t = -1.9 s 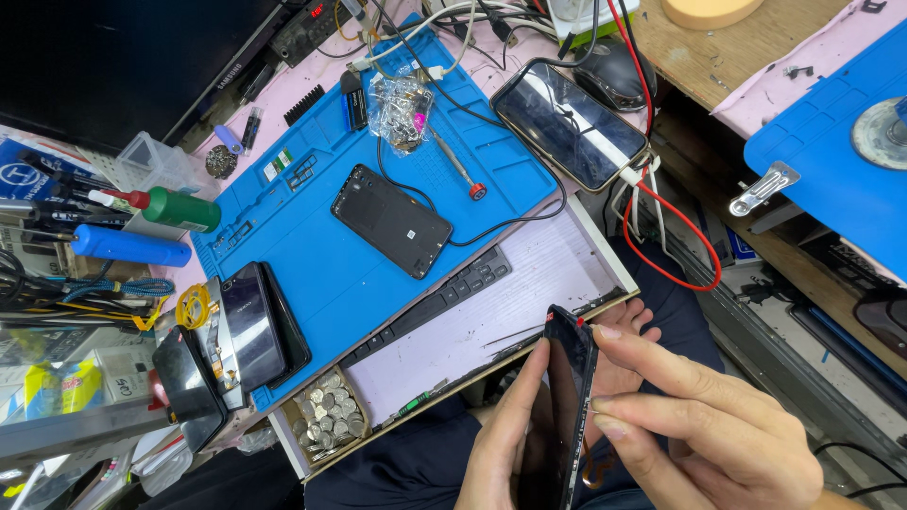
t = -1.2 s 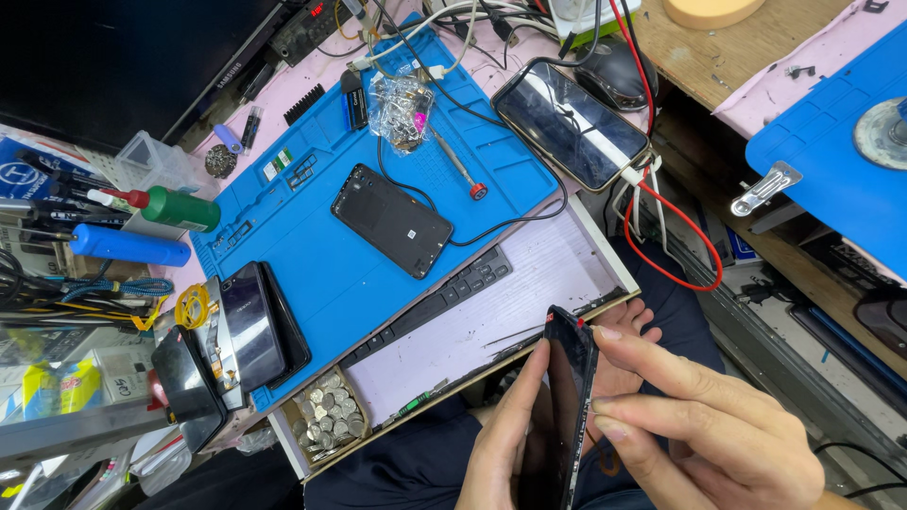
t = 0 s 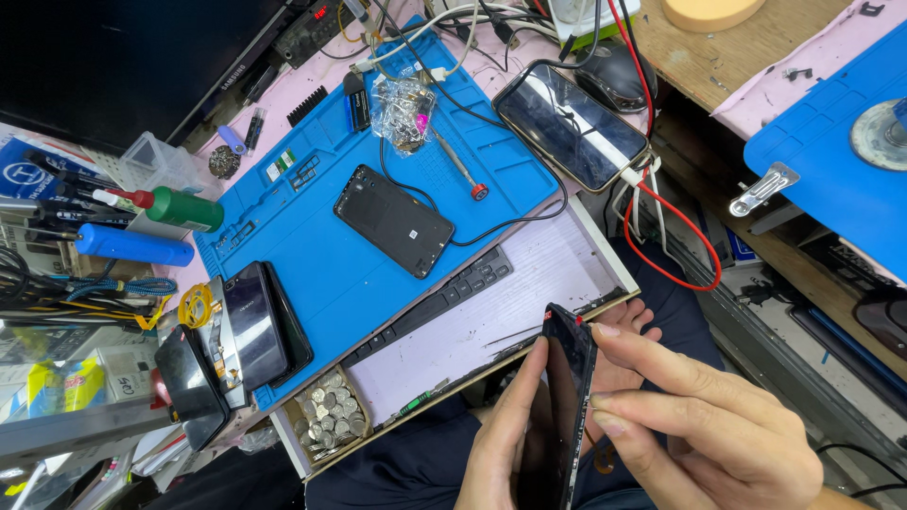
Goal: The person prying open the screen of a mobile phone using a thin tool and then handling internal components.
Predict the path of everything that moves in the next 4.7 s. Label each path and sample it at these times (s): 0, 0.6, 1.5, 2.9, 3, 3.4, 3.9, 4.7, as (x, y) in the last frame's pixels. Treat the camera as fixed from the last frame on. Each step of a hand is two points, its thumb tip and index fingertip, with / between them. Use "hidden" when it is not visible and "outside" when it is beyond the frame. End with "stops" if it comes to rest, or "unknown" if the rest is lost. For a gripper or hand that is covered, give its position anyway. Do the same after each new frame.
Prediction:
left hand: (526, 364)/(601, 313) (531, 369)/(595, 313) (533, 373)/(594, 319) (552, 446)/(544, 331) (550, 440)/(549, 328) (555, 442)/(545, 333) (556, 453)/(551, 328) (558, 461)/(542, 341)
right hand: (608, 413)/(616, 392) (609, 412)/(615, 393) (611, 417)/(616, 393) (607, 432)/(616, 408) stops

